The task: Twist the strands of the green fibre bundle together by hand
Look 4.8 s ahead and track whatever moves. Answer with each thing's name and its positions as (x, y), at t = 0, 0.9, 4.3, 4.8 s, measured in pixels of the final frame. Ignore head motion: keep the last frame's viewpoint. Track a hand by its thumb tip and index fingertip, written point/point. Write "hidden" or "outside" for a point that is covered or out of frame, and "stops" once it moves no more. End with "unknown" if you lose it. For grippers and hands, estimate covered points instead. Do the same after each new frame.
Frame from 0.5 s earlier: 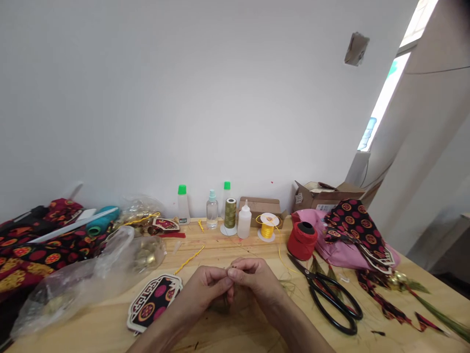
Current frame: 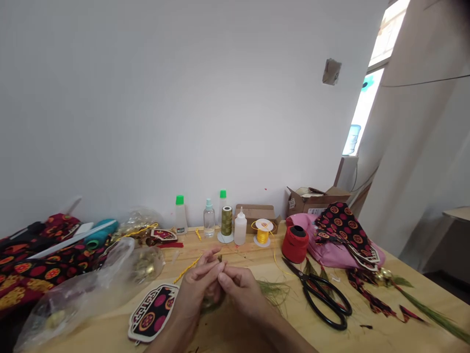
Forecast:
green fibre bundle: (214, 302) (177, 286) (190, 288) (202, 295)
left hand: (224, 266)/(226, 268) (170, 255)/(161, 251) (188, 254)/(186, 261) (213, 268)/(212, 275)
right hand: (221, 275)/(213, 296) (248, 246)/(237, 258) unknown

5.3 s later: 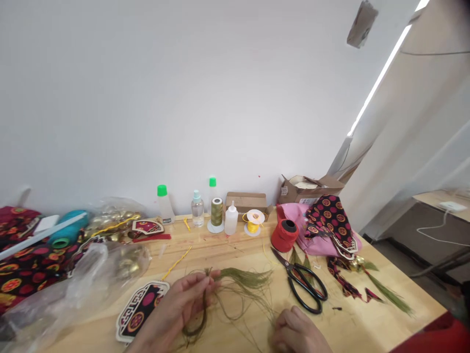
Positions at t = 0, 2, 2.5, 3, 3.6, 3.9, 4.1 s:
green fibre bundle: (203, 320) (214, 301) (210, 302) (208, 304) (211, 302) (216, 302) (216, 302)
left hand: (212, 280)/(211, 280) (216, 282)/(222, 292) (206, 290)/(211, 303) (205, 290)/(206, 302) (207, 290)/(210, 306) (215, 289)/(215, 301) (216, 284)/(219, 295)

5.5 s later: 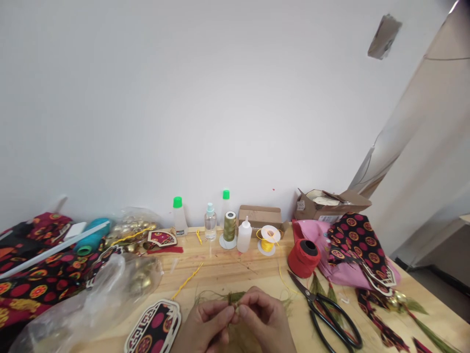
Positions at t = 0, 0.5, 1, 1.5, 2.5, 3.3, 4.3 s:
right hand: (239, 306)/(237, 313) (240, 304)/(237, 314) (240, 302)/(238, 315) (239, 304)/(237, 314) (245, 298)/(241, 306) (240, 304)/(240, 315) (241, 304)/(242, 314)

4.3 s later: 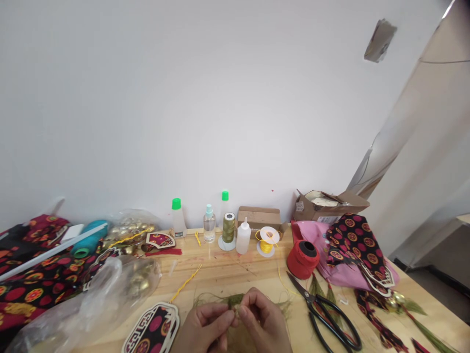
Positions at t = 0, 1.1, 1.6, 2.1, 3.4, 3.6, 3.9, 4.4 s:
right hand: (240, 306)/(240, 316) (244, 303)/(244, 312) (245, 301)/(245, 309) (253, 297)/(248, 293) (246, 315)/(239, 303) (243, 319)/(237, 309) (243, 324)/(240, 313) (243, 332)/(242, 329)

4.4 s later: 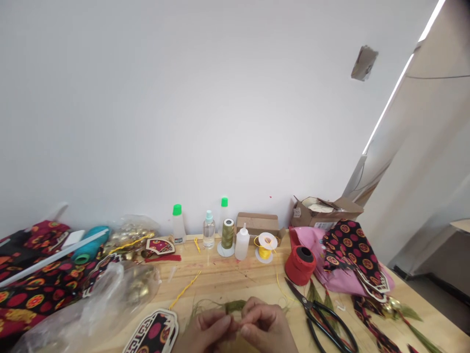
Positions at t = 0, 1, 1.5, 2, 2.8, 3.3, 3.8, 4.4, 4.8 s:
green fibre bundle: (229, 337) (220, 313) (223, 309) (240, 320) (273, 339) outside (237, 345) (224, 341) (224, 349)
right hand: (242, 335)/(241, 332) (220, 308)/(224, 310) (231, 316)/(223, 315) (240, 326)/(224, 317) (269, 299)/(260, 313) (264, 307)/(246, 294) (247, 319)/(240, 333) (241, 329)/(230, 339) (239, 334)/(231, 347)

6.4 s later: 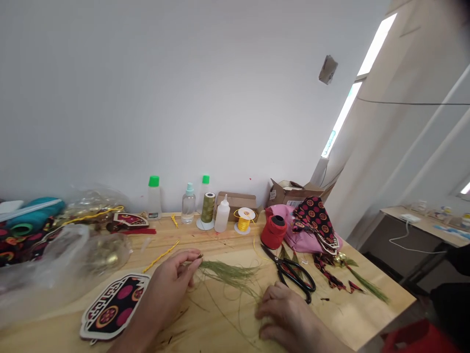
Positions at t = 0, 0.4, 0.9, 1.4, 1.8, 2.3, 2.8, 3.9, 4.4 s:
green fibre bundle: (197, 261) (199, 259) (190, 326) (188, 308) (191, 304) (204, 298) (204, 301) (204, 303) (197, 304)
left hand: (203, 259)/(203, 261) (203, 260)/(204, 262) (224, 284)/(226, 294) (213, 267)/(219, 273) (215, 266)/(220, 275) (213, 263)/(218, 268) (214, 267)/(219, 275) (213, 268)/(216, 275) (203, 263)/(207, 262)
right hand: (258, 327)/(258, 321) (270, 285)/(270, 297) (228, 276)/(226, 282) (224, 261)/(222, 264) (226, 254)/(224, 256) (213, 265)/(210, 268) (212, 268)/(209, 270) (225, 297)/(215, 302) unknown

